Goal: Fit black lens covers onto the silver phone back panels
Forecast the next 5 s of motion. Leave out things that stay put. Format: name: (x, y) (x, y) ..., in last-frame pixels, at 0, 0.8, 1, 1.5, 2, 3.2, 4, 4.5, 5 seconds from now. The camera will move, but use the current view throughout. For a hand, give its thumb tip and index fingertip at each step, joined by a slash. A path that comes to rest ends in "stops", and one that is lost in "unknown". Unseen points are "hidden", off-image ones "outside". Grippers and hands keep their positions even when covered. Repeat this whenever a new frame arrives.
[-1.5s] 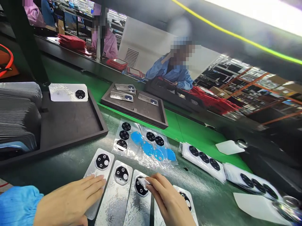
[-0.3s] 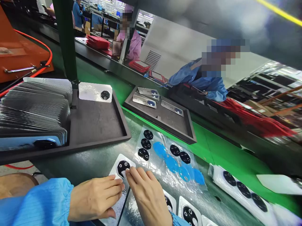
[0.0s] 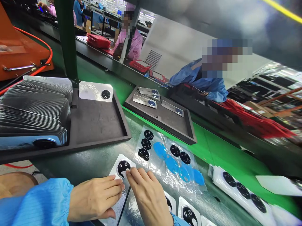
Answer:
small white wiping cloth: (126, 172) (125, 172) (127, 172) (126, 172) (127, 172) (126, 167) stops
right hand: (136, 177)/(127, 177) (135, 177)/(127, 178) (134, 177)/(128, 180) (133, 175)/(126, 177) (134, 175)/(127, 178) (133, 169)/(126, 170) (129, 169)/(125, 171) (131, 169)/(126, 170) (134, 170)/(128, 170)

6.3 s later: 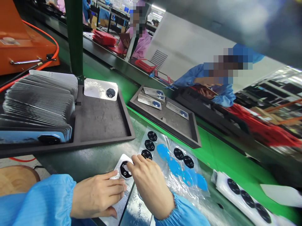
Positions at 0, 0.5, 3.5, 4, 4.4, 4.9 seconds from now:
small white wiping cloth: (127, 167) (127, 166) (252, 219) stops
right hand: (133, 168)/(131, 173) (132, 167)/(130, 171) (238, 205)/(228, 203) outside outside outside

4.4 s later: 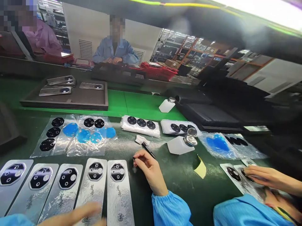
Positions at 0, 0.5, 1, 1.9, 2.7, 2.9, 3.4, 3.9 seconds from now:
tiny black adhesive piece: (134, 164) (133, 159) (133, 158) (131, 158) (118, 176) stops
right hand: (135, 158)/(135, 158) (133, 160)/(132, 160) (134, 159)/(132, 160) (133, 159)/(131, 160) (124, 172)/(119, 175) (125, 171)/(119, 175) (127, 170)/(120, 173) (128, 169)/(121, 173)

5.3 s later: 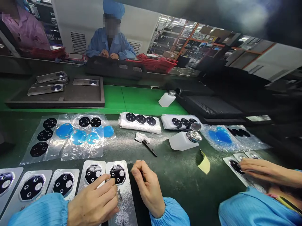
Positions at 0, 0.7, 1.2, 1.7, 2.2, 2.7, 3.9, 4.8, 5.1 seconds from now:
tiny black adhesive piece: hidden (126, 169) (124, 168) (118, 170) (113, 176) (113, 175) (113, 174) (135, 159) (127, 173)
left hand: (119, 202)/(117, 198) (114, 193)/(113, 196) (113, 194)/(112, 196) (114, 195)/(113, 195) (114, 193)/(114, 194) (114, 193)/(114, 193) (113, 193)/(113, 196) (74, 197)/(78, 201) (84, 201)/(83, 208)
right hand: (134, 167)/(133, 176) (129, 169)/(128, 171) (127, 170)/(124, 170) (123, 169)/(119, 173) (121, 169)/(115, 174) (121, 168)/(115, 174) (120, 168)/(114, 174) (136, 158)/(137, 157) (128, 172)/(128, 175)

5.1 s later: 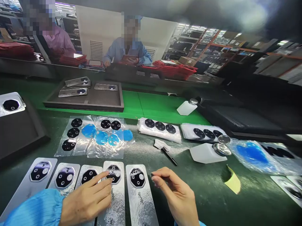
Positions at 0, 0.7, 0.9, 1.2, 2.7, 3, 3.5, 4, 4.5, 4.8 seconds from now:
tiny black adhesive piece: (152, 176) (115, 177) (113, 178) (112, 179) (111, 179) (111, 179) (140, 164) (135, 162) (132, 162) (127, 163)
left hand: (110, 196)/(108, 202) (109, 197)/(110, 199) (110, 197)/(111, 197) (108, 196)/(111, 198) (109, 197)/(110, 199) (109, 196)/(109, 198) (111, 196)/(109, 199) (107, 190)/(108, 191) stops
right hand: (154, 175)/(152, 178) (121, 174)/(116, 177) (120, 174)/(115, 178) (120, 175)/(114, 179) (121, 175)/(114, 180) (120, 175)/(114, 180) (142, 157)/(142, 171) (136, 162)/(135, 162) (132, 163)/(132, 162) (128, 164)/(127, 165)

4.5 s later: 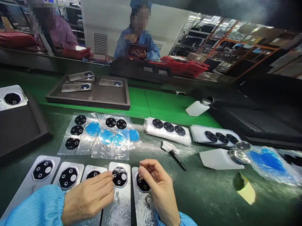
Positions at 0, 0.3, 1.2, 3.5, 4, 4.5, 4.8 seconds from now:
tiny black adhesive piece: (140, 166) (134, 166) (113, 177) (108, 205) (109, 196) (101, 191) (89, 189)
left hand: (110, 192)/(113, 194) (111, 192)/(113, 194) (111, 192)/(111, 195) (79, 207)/(83, 209) (80, 206)/(84, 208) stops
right hand: (141, 166)/(140, 165) (135, 168)/(133, 167) (122, 172)/(116, 176) (110, 207)/(107, 201) (108, 196)/(112, 197) (103, 191)/(101, 192) (99, 185)/(91, 188)

